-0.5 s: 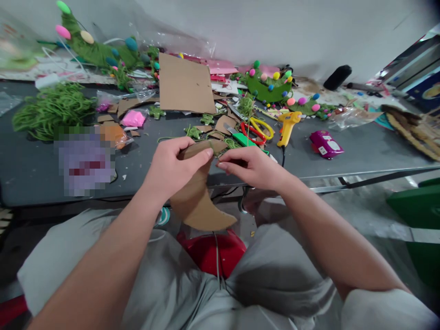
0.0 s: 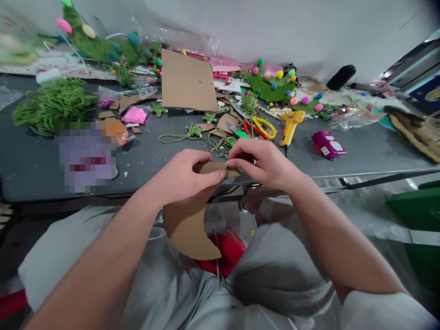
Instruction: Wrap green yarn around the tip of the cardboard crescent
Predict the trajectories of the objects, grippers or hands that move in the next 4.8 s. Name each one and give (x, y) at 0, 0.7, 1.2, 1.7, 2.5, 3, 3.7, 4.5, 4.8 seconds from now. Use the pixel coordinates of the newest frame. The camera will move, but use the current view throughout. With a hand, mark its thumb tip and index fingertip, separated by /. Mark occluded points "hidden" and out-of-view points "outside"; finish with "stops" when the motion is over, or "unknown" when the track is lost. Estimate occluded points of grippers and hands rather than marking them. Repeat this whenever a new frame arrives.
cardboard crescent: (186, 214) (195, 211) (192, 187) (189, 198) (194, 215) (193, 189) (191, 198) (186, 219) (192, 215)
green yarn strand: (227, 170) (233, 163) (213, 144) (221, 155) (233, 164) (215, 145) (219, 154) (227, 169) (231, 164)
left hand: (223, 174)/(203, 178) (228, 168)/(211, 174) (209, 150)/(194, 159) (215, 160)/(197, 167) (231, 170)/(214, 176) (213, 150)/(198, 161) (214, 157)/(197, 165) (223, 172)/(201, 178) (228, 168)/(211, 175)
right hand: (231, 163)/(232, 164) (230, 155)/(237, 160) (224, 164)/(218, 166) (231, 159)/(228, 160) (233, 152)/(235, 155) (224, 160)/(221, 163) (229, 164)/(223, 166) (229, 159)/(231, 161) (230, 152)/(233, 155)

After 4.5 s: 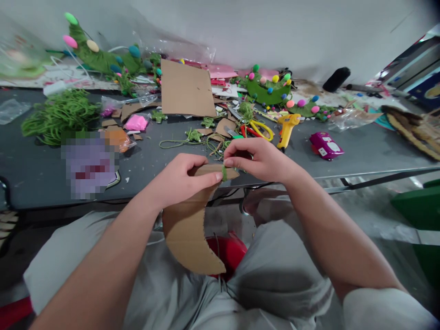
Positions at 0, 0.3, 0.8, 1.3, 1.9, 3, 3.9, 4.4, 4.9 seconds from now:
cardboard crescent: (185, 222) (191, 218) (193, 195) (186, 211) (192, 208) (186, 217) (192, 197) (181, 222) (189, 212)
green yarn strand: (225, 173) (228, 168) (213, 149) (218, 167) (227, 163) (224, 169) (214, 151) (221, 171) (227, 165)
left hand: (221, 176)/(200, 182) (225, 172)/(209, 179) (211, 153)/(198, 164) (216, 170)/(196, 174) (224, 168)/(209, 175) (220, 173)/(199, 180) (211, 156)/(196, 167) (217, 174)/(196, 180) (223, 169)/(207, 177)
right hand: (226, 163)/(228, 165) (226, 157)/(230, 159) (221, 166)/(219, 166) (225, 165)/(222, 170) (232, 153)/(232, 156) (227, 161)/(227, 163) (224, 163)/(221, 166) (225, 167)/(228, 170) (227, 154)/(230, 157)

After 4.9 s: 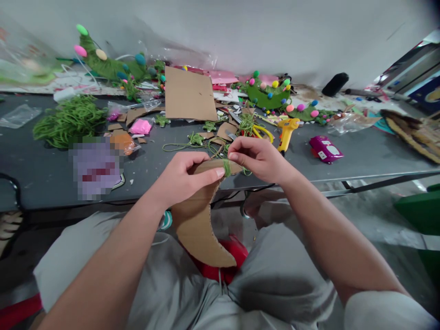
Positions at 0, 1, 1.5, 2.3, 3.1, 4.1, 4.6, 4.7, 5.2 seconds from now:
cardboard crescent: (192, 213) (196, 193) (188, 218) (200, 210) (189, 205) (198, 195) (182, 216) (183, 218) (191, 210)
green yarn strand: (228, 168) (215, 148) (224, 175) (229, 163) (219, 161) (218, 147) (223, 173) (225, 174) (230, 167)
left hand: (224, 172)/(209, 180) (212, 155)/(198, 167) (221, 176)/(202, 181) (224, 167)/(210, 176) (215, 168)/(199, 174) (215, 153)/(202, 164) (218, 176)/(199, 179) (219, 176)/(199, 178) (223, 171)/(204, 176)
right hand: (228, 158)/(231, 160) (221, 161)/(223, 165) (226, 167)/(225, 169) (228, 150)/(232, 159) (229, 162)/(224, 166) (221, 163)/(220, 168) (226, 167)/(227, 169) (227, 164)/(229, 166) (231, 154)/(233, 158)

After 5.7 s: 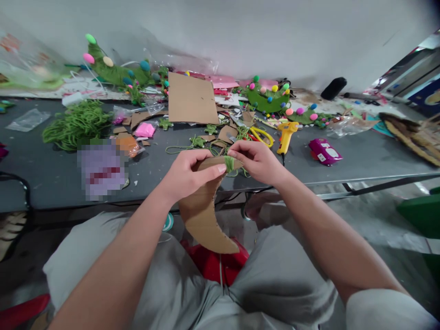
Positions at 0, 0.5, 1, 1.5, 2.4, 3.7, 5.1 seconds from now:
cardboard crescent: (197, 207) (193, 199) (194, 206) (196, 198) (198, 205) (191, 218) (187, 208)
green yarn strand: (230, 164) (216, 155) (221, 162) (217, 153) (229, 160) (233, 174) (222, 165)
left hand: (225, 169)/(211, 175) (212, 160)/(198, 168) (218, 166)/(203, 173) (215, 157)/(204, 166) (222, 165)/(208, 173) (227, 179)/(207, 182) (216, 170)/(199, 175)
right hand: (227, 154)/(230, 161) (227, 168)/(224, 171) (227, 178)/(225, 180) (227, 172)/(226, 175) (230, 154)/(233, 151) (230, 163)/(233, 164) (231, 165)/(228, 167)

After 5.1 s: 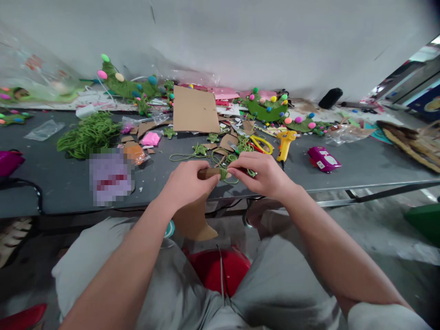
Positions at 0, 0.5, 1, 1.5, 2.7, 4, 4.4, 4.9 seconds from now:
cardboard crescent: (190, 214) (193, 219) (196, 202) (187, 224) (193, 205) (198, 214) (199, 202) (189, 223)
green yarn strand: (223, 173) (234, 180) (220, 161) (230, 186) (215, 161) (229, 169) (219, 160) (224, 183)
left hand: (217, 177)/(201, 182) (227, 184)/(210, 188) (216, 166)/(201, 175) (222, 188)/(206, 191) (211, 165)/(197, 175) (224, 174)/(211, 180) (216, 164)/(202, 175) (221, 184)/(206, 189)
right hand: (232, 173)/(229, 174) (234, 164)/(235, 167) (225, 178)/(223, 182) (230, 177)/(230, 178) (224, 184)/(221, 184) (234, 171)/(231, 175) (221, 181)/(223, 186) (227, 183)/(226, 185)

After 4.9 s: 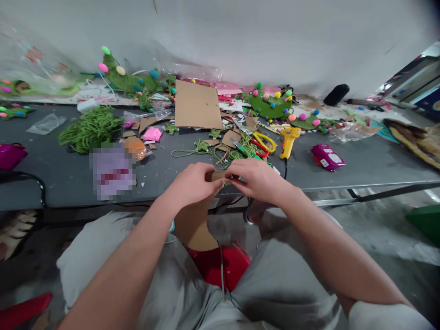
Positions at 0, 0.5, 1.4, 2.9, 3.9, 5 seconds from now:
cardboard crescent: (191, 218) (196, 222) (214, 183) (209, 190) (207, 203) (207, 193)
green yarn strand: (226, 180) (237, 185) (228, 150) (227, 152) (230, 166) (228, 156)
left hand: (224, 181)/(208, 185) (229, 188)/(212, 189) (221, 160)/(214, 164) (217, 160)/(214, 151) (227, 171)/(226, 163) (217, 161)/(215, 154)
right hand: (230, 179)/(229, 182) (234, 173)/(235, 177) (237, 178)/(233, 180) (232, 177)/(228, 179) (238, 171)/(236, 175) (233, 173)/(232, 178)

